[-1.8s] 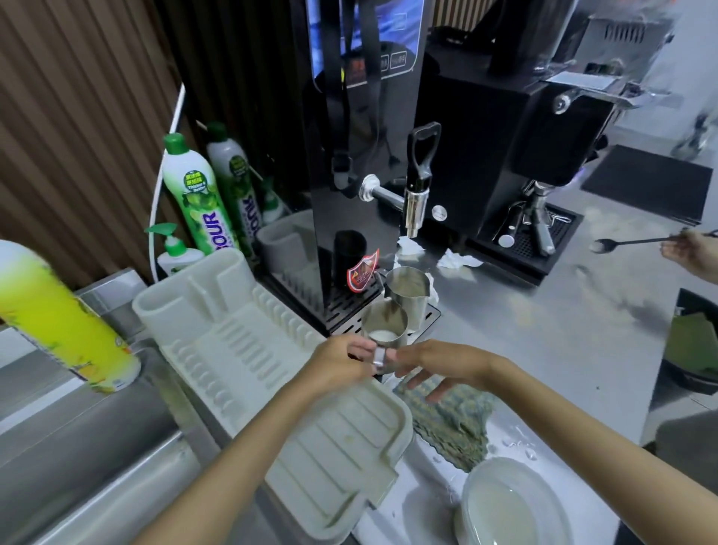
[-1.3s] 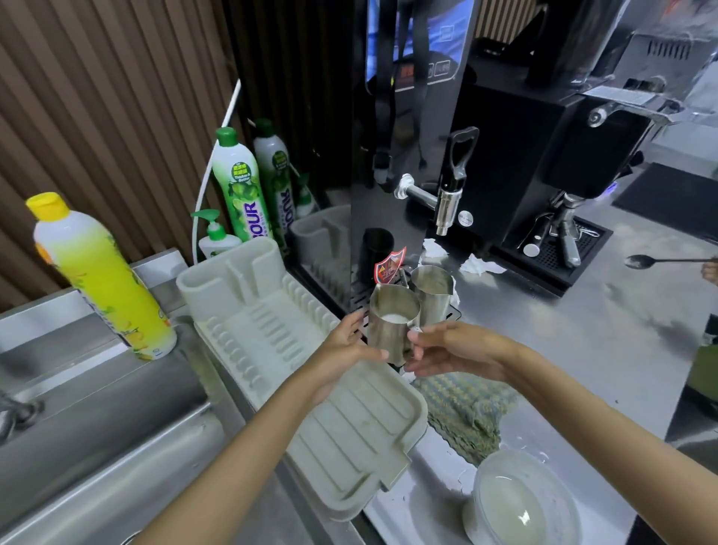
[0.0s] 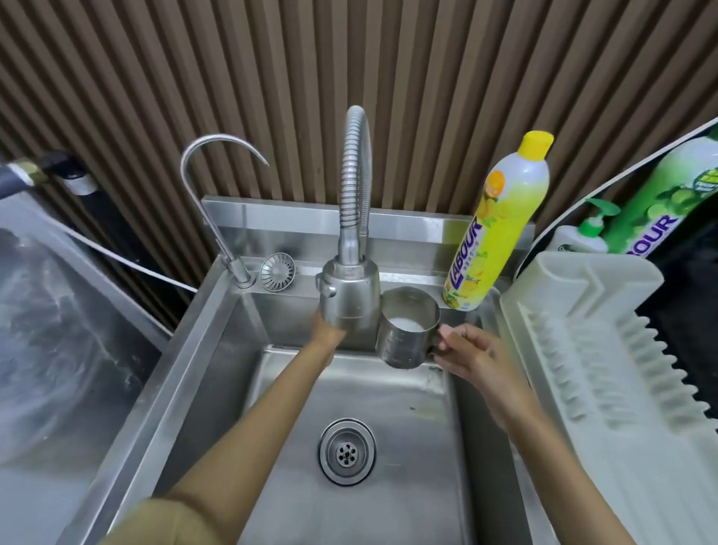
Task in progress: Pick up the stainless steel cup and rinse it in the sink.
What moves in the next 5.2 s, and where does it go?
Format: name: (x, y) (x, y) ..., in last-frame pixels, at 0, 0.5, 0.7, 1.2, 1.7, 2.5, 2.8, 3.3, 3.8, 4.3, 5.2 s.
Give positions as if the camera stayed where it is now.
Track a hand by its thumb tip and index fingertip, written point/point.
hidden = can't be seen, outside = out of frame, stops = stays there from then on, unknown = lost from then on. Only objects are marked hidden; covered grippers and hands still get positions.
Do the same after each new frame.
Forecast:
stainless steel cup with handle: (406, 327) (407, 324) (405, 326) (361, 348) (370, 332) (353, 330) (343, 362) (355, 332) (379, 369) (338, 338) (340, 341)
right hand: (440, 328)/(444, 347) (433, 329)/(435, 343) (429, 330)/(428, 347) (397, 344)/(395, 360) (395, 337)/(401, 348) (383, 342)/(393, 356) (378, 347)/(371, 363) (385, 343)/(397, 358) (395, 345)/(406, 359) (375, 343)/(378, 361) (381, 339)/(377, 357)

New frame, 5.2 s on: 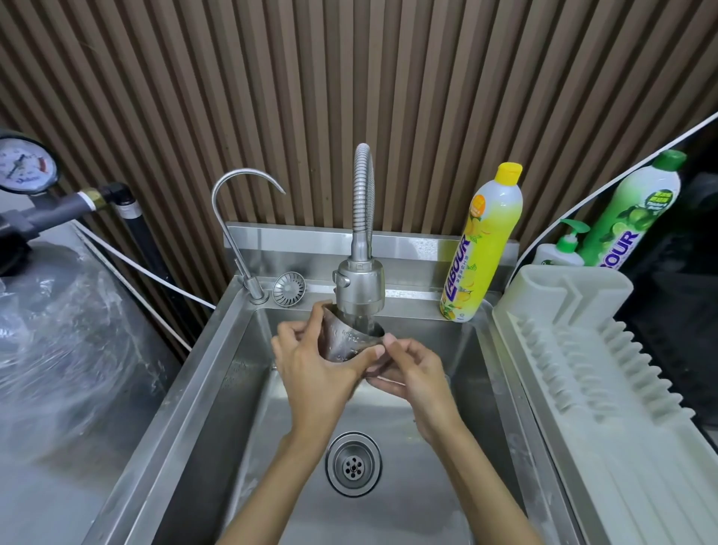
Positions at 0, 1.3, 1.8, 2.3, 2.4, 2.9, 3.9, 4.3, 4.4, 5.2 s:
stainless steel cup with handle: (349, 338) (376, 335) (351, 370) (356, 330) (347, 333) (374, 360) (357, 341) (356, 366) (376, 363) (381, 364)
left hand: (389, 346)/(325, 297) (387, 359)/(364, 314) (379, 341)/(329, 327) (379, 354)/(346, 293) (373, 353)/(340, 287) (378, 371)/(371, 366) (378, 365)/(350, 326) (383, 351)/(348, 326) (389, 351)/(366, 332) (389, 362)/(367, 347)
right hand: (385, 336)/(382, 353) (395, 336)/(404, 347) (384, 337)/(385, 351) (383, 342)/(394, 354) (375, 347)/(379, 360) (382, 334)/(392, 341) (385, 345)/(394, 355) (393, 343)/(394, 356) (404, 333)/(412, 350) (398, 336)/(408, 351)

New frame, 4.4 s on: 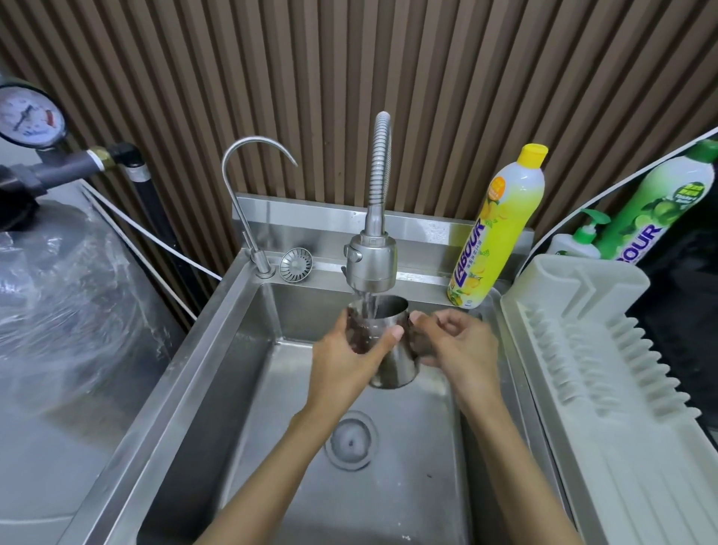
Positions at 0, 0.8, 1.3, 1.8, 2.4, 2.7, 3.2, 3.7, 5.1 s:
stainless steel cup with handle: (383, 340) (388, 342) (356, 321) (373, 306) (394, 339) (362, 301) (391, 351) (357, 305) (376, 301)
left hand: (397, 329)/(374, 309) (397, 340)/(374, 324) (399, 336)/(338, 280) (405, 335)/(372, 281) (407, 350)/(389, 327) (381, 333)/(355, 262) (402, 348)/(384, 335) (387, 327)/(343, 261) (402, 326)/(365, 278)
right hand: (413, 312)/(420, 330) (407, 315)/(417, 330) (385, 335)/(377, 343) (407, 313)/(418, 324) (408, 316)/(419, 329) (383, 327)/(387, 338) (407, 321)/(416, 338) (382, 328)/(373, 339) (407, 310)/(418, 319)

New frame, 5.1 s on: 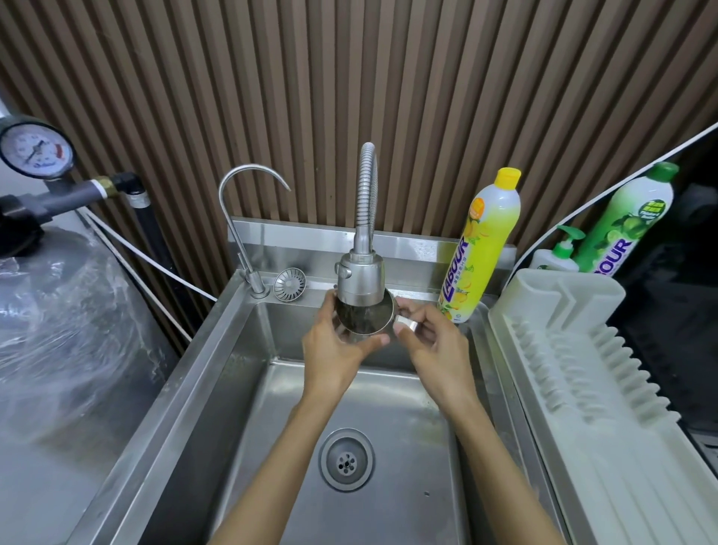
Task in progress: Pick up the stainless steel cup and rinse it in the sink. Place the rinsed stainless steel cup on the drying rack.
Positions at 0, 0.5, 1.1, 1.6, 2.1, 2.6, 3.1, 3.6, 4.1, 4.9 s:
stainless steel cup with handle: (366, 316) (353, 354) (364, 319) (380, 349) (349, 333) (359, 336) (513, 317) (592, 353) (615, 367) (600, 357)
left hand: (391, 340)/(356, 295) (391, 321)/(338, 330) (379, 330)/(338, 273) (394, 341)/(374, 327) (312, 366)/(335, 367) (364, 314)/(377, 317) (526, 334)/(512, 282) (598, 340)/(605, 314) (643, 357)/(676, 350) outside
right hand: (395, 324)/(405, 332) (384, 323)/(391, 338) (380, 330)/(394, 343) (394, 322)/(405, 335) (352, 345)/(337, 335) (373, 351)/(362, 321) (524, 319)/(555, 270) (605, 367)/(606, 329) (629, 381)/(648, 330) outside

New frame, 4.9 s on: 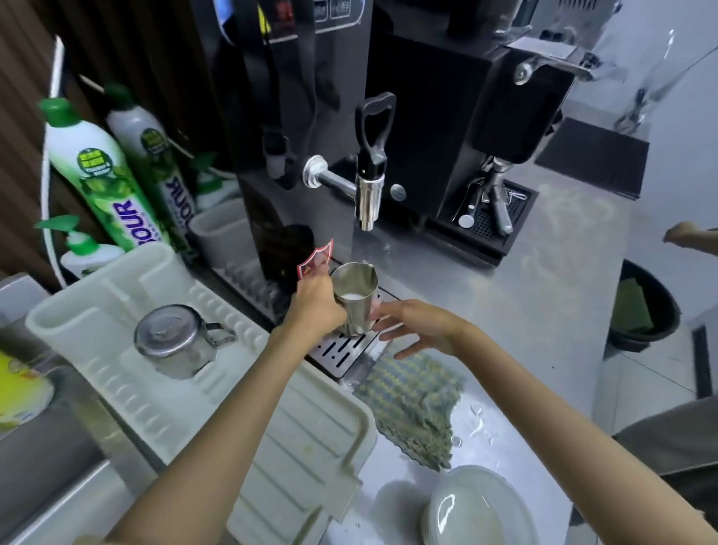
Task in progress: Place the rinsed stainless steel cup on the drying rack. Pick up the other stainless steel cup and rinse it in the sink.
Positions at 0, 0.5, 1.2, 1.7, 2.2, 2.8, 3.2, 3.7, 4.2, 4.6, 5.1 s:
stainless steel cup with handle: (355, 297) (352, 306) outside outside outside outside outside outside outside outside outside
left hand: (341, 316)/(331, 275) (351, 355)/(335, 302) outside outside outside outside outside outside outside outside outside
right hand: (371, 308)/(367, 324) (360, 319)/(356, 328) (4, 496)/outside outside outside outside outside outside outside outside outside

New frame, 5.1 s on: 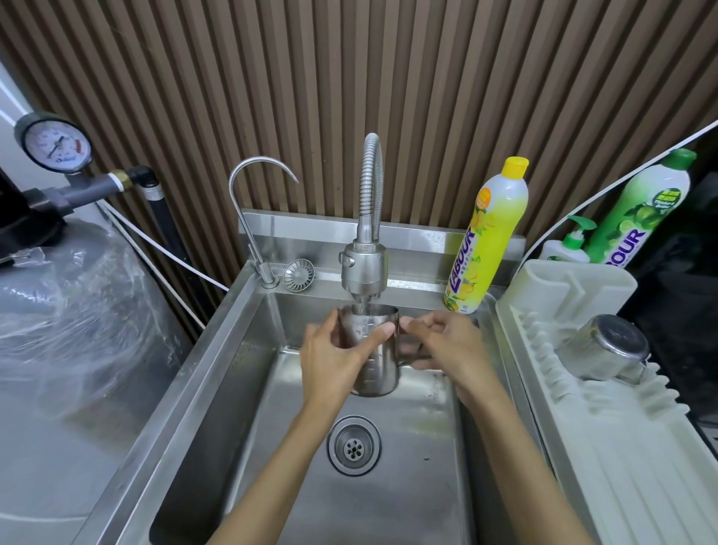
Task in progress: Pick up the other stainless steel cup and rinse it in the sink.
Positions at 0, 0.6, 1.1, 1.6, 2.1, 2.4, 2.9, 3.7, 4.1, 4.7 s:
stainless steel cup with handle: (370, 349) (355, 312) (370, 308) (369, 350) (364, 304) (357, 340) (368, 330) (368, 340) (381, 326) (372, 355)
left hand: (394, 330)/(368, 316) (385, 323)/(338, 279) (395, 333)/(362, 291) (388, 331)/(370, 322) (386, 325)/(349, 266) (361, 342)/(343, 334) (357, 353)/(342, 341) (387, 365)/(359, 311) (395, 351)/(372, 320) (392, 338)/(360, 329)
right hand: (401, 317)/(406, 330) (382, 322)/(381, 333) (403, 319)/(404, 319) (398, 320)/(404, 333) (387, 323)/(392, 332) (365, 312)/(372, 322) (370, 292)/(348, 269) (395, 351)/(403, 361) (403, 323)/(414, 329) (399, 324)/(409, 336)

